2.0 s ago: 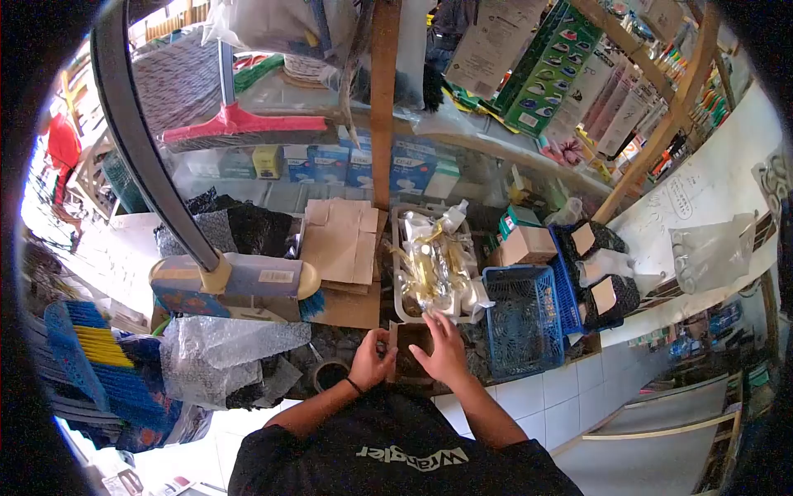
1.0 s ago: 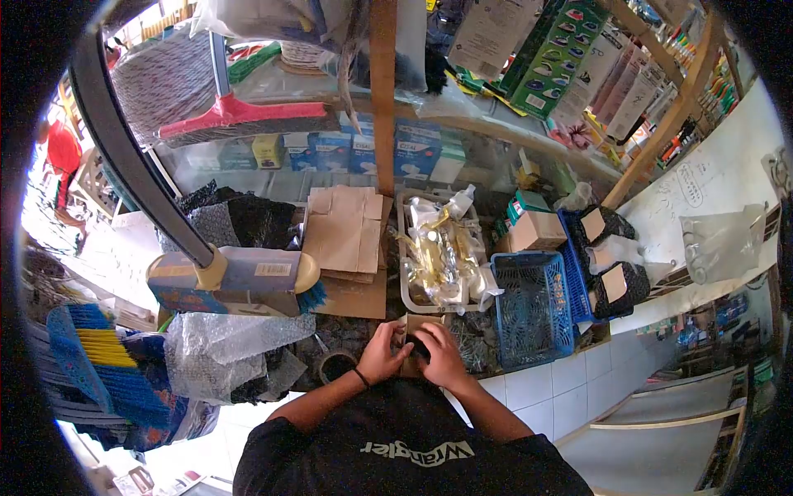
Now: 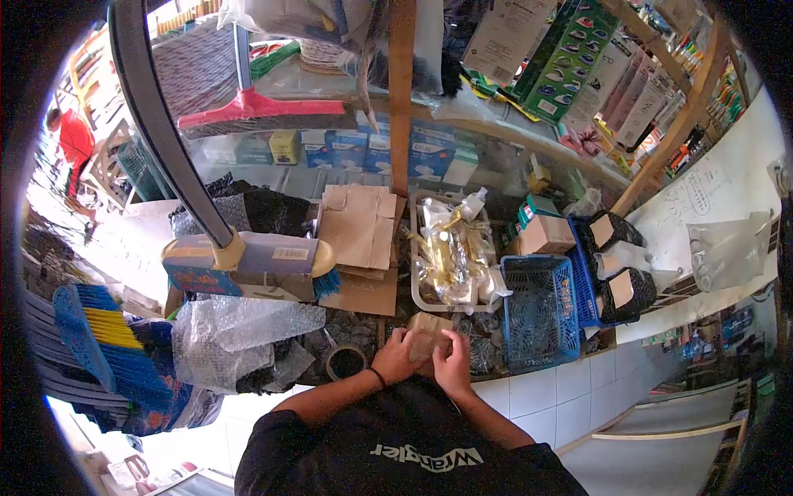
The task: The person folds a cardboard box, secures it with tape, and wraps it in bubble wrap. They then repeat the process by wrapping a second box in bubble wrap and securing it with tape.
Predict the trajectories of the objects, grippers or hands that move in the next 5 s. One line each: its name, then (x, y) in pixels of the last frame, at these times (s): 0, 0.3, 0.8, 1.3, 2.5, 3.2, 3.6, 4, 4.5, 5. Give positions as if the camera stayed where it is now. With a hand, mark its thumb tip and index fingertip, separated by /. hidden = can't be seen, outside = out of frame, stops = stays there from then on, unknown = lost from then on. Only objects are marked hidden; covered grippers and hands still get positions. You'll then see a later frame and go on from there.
small brown cardboard box: (426, 339) (427, 339) (423, 341) (436, 339) (488, 411) (497, 431) (502, 419) (506, 395) (489, 367) (465, 352)
left hand: (424, 359)/(419, 330) (422, 363)/(419, 332) (417, 372)/(407, 346) (424, 389)/(425, 370) (474, 414)/(471, 393) (503, 418)/(504, 408) (501, 402)/(501, 396) (507, 395)/(505, 365) (482, 371)/(477, 337) (455, 358)/(451, 325)
right hand: (438, 350)/(445, 332) (433, 352)/(440, 335) (427, 346)/(439, 336) (428, 345)/(454, 327) (518, 403)/(495, 398) (514, 415)/(490, 409) (522, 400)/(494, 394) (532, 377)/(499, 370) (513, 352)/(487, 346) (489, 343)/(470, 337)

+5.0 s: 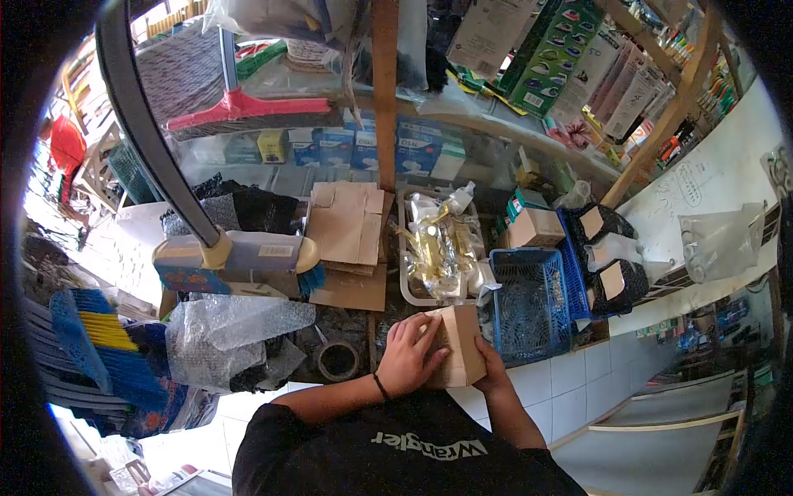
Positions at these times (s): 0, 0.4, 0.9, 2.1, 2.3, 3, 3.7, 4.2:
small brown cardboard box: (454, 346) (450, 343) (454, 344) (457, 343) (458, 343) (459, 342) (449, 337) (410, 333)
left hand: (444, 352)/(439, 318) (433, 346)/(428, 315) (429, 341)/(430, 314) (445, 364)/(446, 328) (439, 353)/(438, 316) (436, 346)/(435, 312) (352, 329)/(354, 325) (326, 341)/(327, 337)
right hand: (478, 336)/(459, 330) (477, 334)/(460, 326) (485, 333)/(465, 328) (488, 335)/(466, 328) (489, 337)/(468, 330) (490, 334)/(469, 327) (459, 340)/(462, 317) (408, 356)/(408, 326)

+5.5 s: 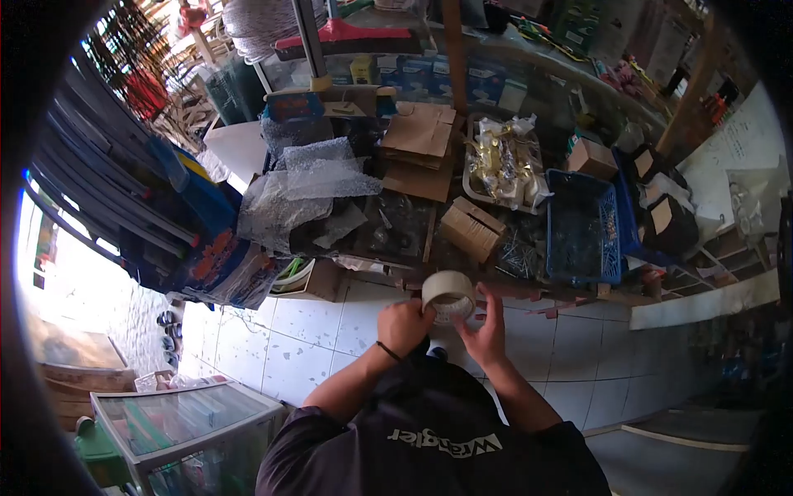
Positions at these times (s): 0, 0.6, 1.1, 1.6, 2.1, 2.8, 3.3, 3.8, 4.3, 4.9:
roll of clear packing tape: (447, 298) (453, 359) (443, 326) (394, 252) (409, 240) (413, 220) (413, 223) (410, 212) (415, 211) (415, 219)
left hand: (432, 306)/(419, 315) (440, 345)/(435, 332) (432, 306)/(432, 298) (377, 235)/(377, 231) (393, 217)/(391, 215) (405, 208)/(403, 205) (405, 210)/(403, 206) (402, 200)/(400, 197) (412, 204)/(410, 199) (414, 217)/(411, 203)
right hand: (456, 317)/(481, 286) (463, 347)/(457, 347) (451, 311)/(443, 315) (410, 253)/(406, 258) (417, 249)/(416, 239) (482, 232)/(491, 217) (480, 238)/(487, 230) (486, 232)/(491, 209) (488, 227)/(495, 211) (521, 229)/(528, 220)

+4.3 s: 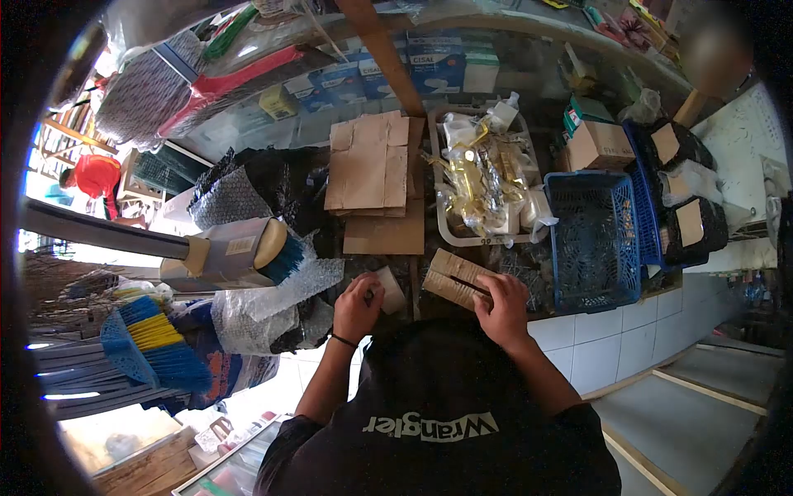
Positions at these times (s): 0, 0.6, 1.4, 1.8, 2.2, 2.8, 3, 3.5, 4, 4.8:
roll of clear packing tape: (388, 290) (393, 297) (392, 290) (385, 290) (379, 292) (378, 314) (361, 353) (344, 393) (337, 407) (319, 417)
left hand: (381, 290)/(376, 283) (388, 304)/(380, 287) (375, 287)/(370, 280) (376, 288)/(367, 272) (382, 292)/(371, 277) (368, 310)/(363, 302) (347, 343)/(346, 339) (315, 371)/(315, 371) (306, 383)/(309, 379) (298, 386)/(304, 383)
right hand: (478, 297)/(484, 276) (519, 294)/(526, 280) (522, 293)/(527, 285) (509, 287)/(513, 279) (477, 286)/(480, 275) (392, 327)/(397, 315) (362, 366)/(364, 358) (350, 414)/(364, 402) (367, 337)/(371, 335) (380, 310)/(381, 294)

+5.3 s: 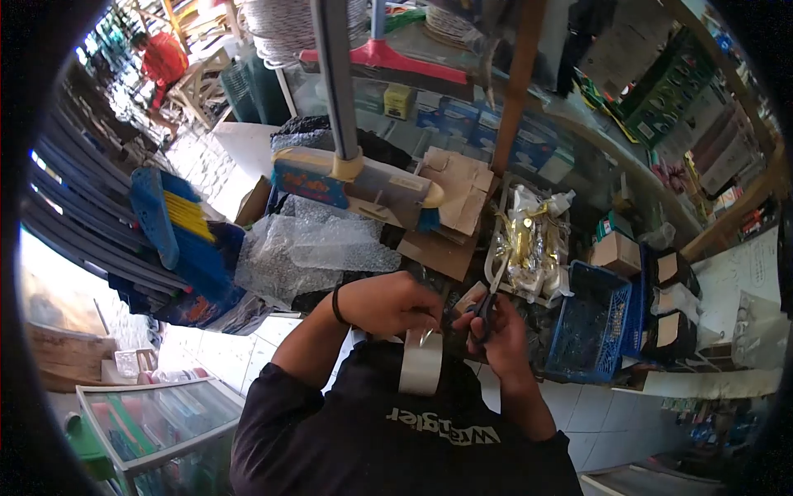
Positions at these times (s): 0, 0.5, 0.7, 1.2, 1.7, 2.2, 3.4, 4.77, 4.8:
roll of clear packing tape: (421, 363) (456, 362) (463, 361) (452, 354) (437, 345) (447, 333) stops
black-handled scissors: (489, 299) (509, 310) (515, 306) (502, 303) (506, 303) (486, 330) (517, 329) (503, 313) (503, 313)
left hand: (433, 326)/(434, 324) (473, 322)/(475, 320) (481, 322)/(479, 320) (473, 318)/(464, 322) (447, 319)/(443, 313) (456, 305)/(451, 300) (475, 302)/(472, 300) stops
right hand: (468, 322)/(474, 301) (479, 334)/(494, 308) (485, 330)/(499, 306) (480, 326)/(493, 305) (475, 332)/(505, 296) (450, 362)/(470, 328) (538, 372)/(528, 326) (529, 349)/(516, 316) (529, 349)/(516, 316)

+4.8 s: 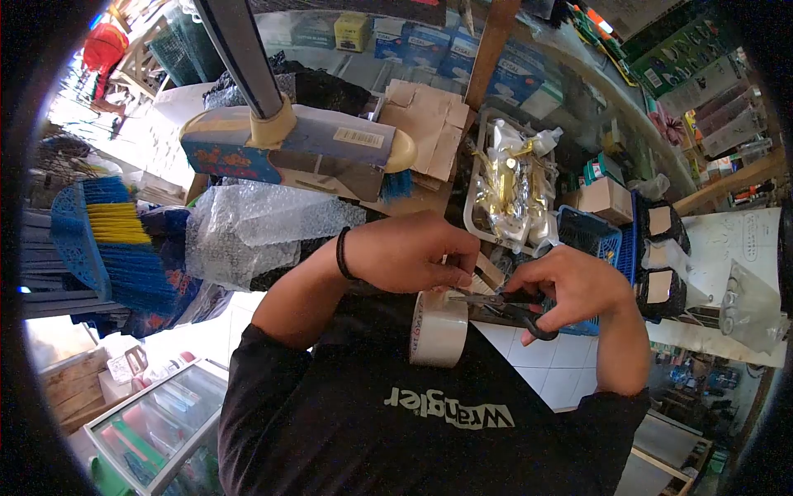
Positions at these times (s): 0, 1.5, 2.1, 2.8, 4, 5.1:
roll of clear packing tape: (439, 329) (438, 331) (437, 331) (437, 357) (374, 363) (399, 259)
black-handled scissors: (502, 305) (500, 305) (493, 304) (499, 328) (385, 255) hidden
left hand: (466, 287)/(459, 278) (469, 288)/(458, 279) (471, 290)/(462, 282) (474, 295)/(464, 305) (313, 317)/(357, 303) (381, 267)/(381, 249)
right hand: (530, 341)/(513, 295) (526, 337)/(509, 294) (516, 341)/(499, 293) (527, 357)/(508, 316) (386, 276)/(390, 268) (379, 275)/(384, 269)

